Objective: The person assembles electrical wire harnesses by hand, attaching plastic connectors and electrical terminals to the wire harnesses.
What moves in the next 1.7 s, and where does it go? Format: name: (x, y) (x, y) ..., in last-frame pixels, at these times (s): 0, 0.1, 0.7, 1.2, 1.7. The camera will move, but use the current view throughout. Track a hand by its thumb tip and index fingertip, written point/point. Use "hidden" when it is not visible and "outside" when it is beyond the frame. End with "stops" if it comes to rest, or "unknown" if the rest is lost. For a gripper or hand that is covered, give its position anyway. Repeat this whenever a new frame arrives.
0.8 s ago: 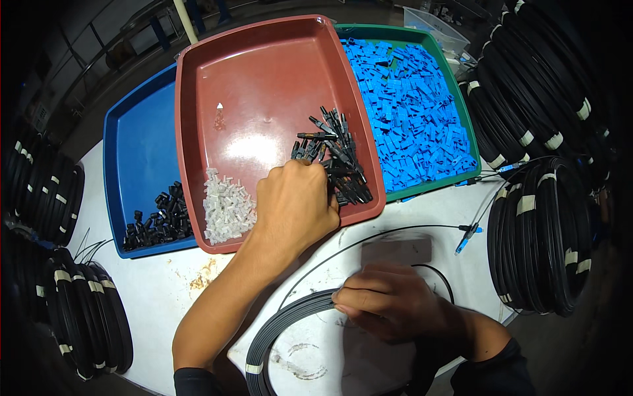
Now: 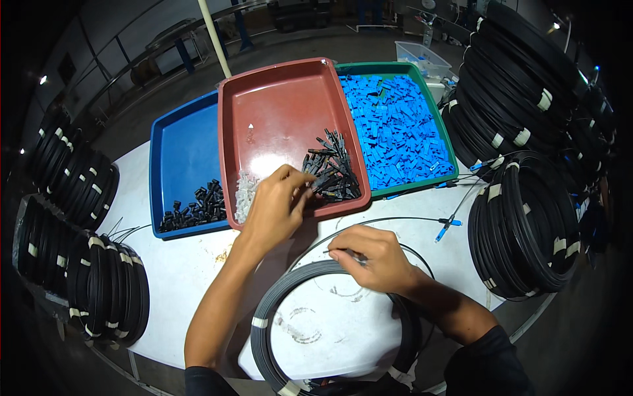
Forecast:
small black connector: (318, 182) (320, 203) (311, 246) (309, 245) (313, 241)
left hand: (307, 193)/(312, 181) (313, 214)/(315, 201) (308, 251)/(312, 243) (313, 251)/(314, 234) (312, 247)/(317, 231)
right hand: (336, 254)/(335, 249) (335, 250)/(334, 243) (329, 252)/(328, 246) (324, 256)/(321, 249) (326, 254)/(322, 247)

